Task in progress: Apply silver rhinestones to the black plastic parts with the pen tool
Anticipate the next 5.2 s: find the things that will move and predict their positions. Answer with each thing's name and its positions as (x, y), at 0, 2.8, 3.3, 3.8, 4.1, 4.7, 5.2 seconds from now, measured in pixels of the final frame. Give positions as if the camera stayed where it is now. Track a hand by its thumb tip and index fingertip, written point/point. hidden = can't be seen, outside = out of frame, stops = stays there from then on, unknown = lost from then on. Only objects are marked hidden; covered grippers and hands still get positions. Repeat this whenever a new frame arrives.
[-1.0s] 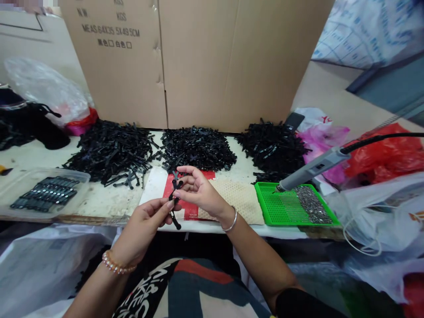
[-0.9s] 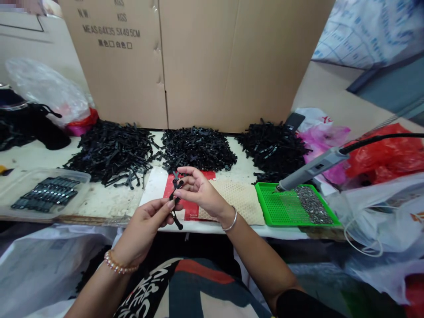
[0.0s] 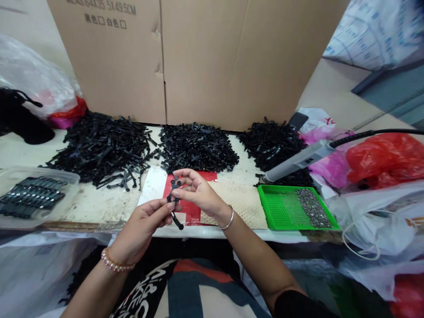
black plastic hinged part: (175, 199) hidden hidden (152, 204) (196, 207) (241, 193) (235, 190)
grey corded pen tool (electric screwdriver): (299, 160) (299, 160) (299, 160) (299, 160) (299, 160) (353, 178) (345, 177)

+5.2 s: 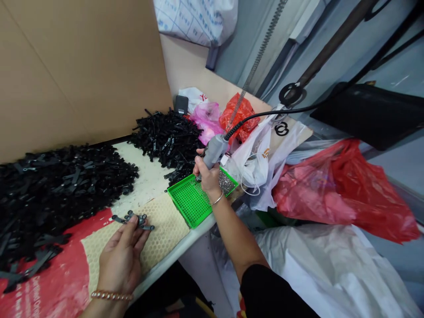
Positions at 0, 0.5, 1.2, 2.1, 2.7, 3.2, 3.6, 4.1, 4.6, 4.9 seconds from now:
black plastic hinged part: (136, 221) (140, 218) (162, 217) (162, 218) stops
grey corded pen tool (electric screwdriver): (211, 155) (204, 149) (202, 151) (201, 153) (201, 153) (218, 147) (190, 163) (189, 164) stops
left hand: (135, 221)/(136, 220) (141, 218)/(142, 219) (161, 216)/(165, 216) (164, 216)/(165, 217) (164, 216)/(166, 217) (169, 216)/(165, 217) stops
right hand: (197, 157)/(196, 152) (191, 153)/(191, 148) (187, 155)/(188, 151) (186, 156)/(187, 153) (185, 156)/(187, 154) (193, 153)/(192, 143) (161, 177)/(161, 167) (159, 180)/(160, 168) (161, 182)/(163, 172) (160, 182)/(162, 172)

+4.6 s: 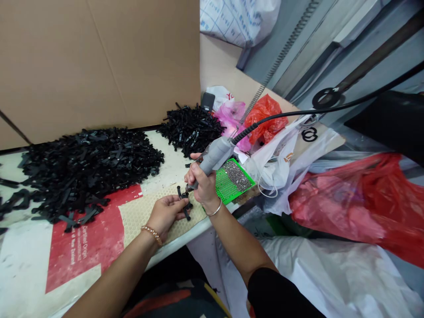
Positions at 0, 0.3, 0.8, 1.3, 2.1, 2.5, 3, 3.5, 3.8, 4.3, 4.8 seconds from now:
grey corded pen tool (electric screwdriver): (213, 158) (212, 158) (212, 159) (213, 158) (213, 160) (209, 160) (201, 157) (234, 144) (230, 144) (226, 146) (226, 146)
right hand: (192, 165)/(193, 157) (192, 165)/(192, 158) (191, 166)/(192, 159) (193, 164)/(193, 158) (194, 165)/(194, 158) (189, 167)/(190, 161) (182, 167)/(183, 165) (211, 150)/(210, 146) (217, 145)/(218, 143) (214, 148)/(215, 145) (213, 148)/(214, 146)

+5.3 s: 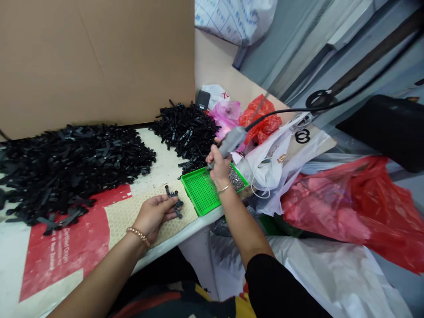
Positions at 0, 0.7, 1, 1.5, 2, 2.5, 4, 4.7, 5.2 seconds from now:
grey corded pen tool (electric screwdriver): (228, 145) (209, 166) (208, 167) (206, 171) (204, 173) (231, 144) (220, 147) stops
right hand: (213, 146)/(215, 142) (188, 174)/(188, 167) (187, 176)/(187, 168) (185, 179)/(186, 171) (179, 187)/(179, 182) (216, 147)/(218, 144) (207, 150)/(208, 147) stops

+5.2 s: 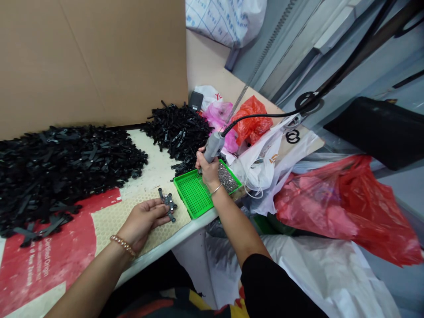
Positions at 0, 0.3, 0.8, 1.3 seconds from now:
grey corded pen tool (electric screwdriver): (212, 149) (218, 149) (198, 166) (196, 167)
right hand: (197, 153)/(199, 150) (205, 150)/(208, 144) (175, 172)/(178, 165) (174, 173)/(178, 166)

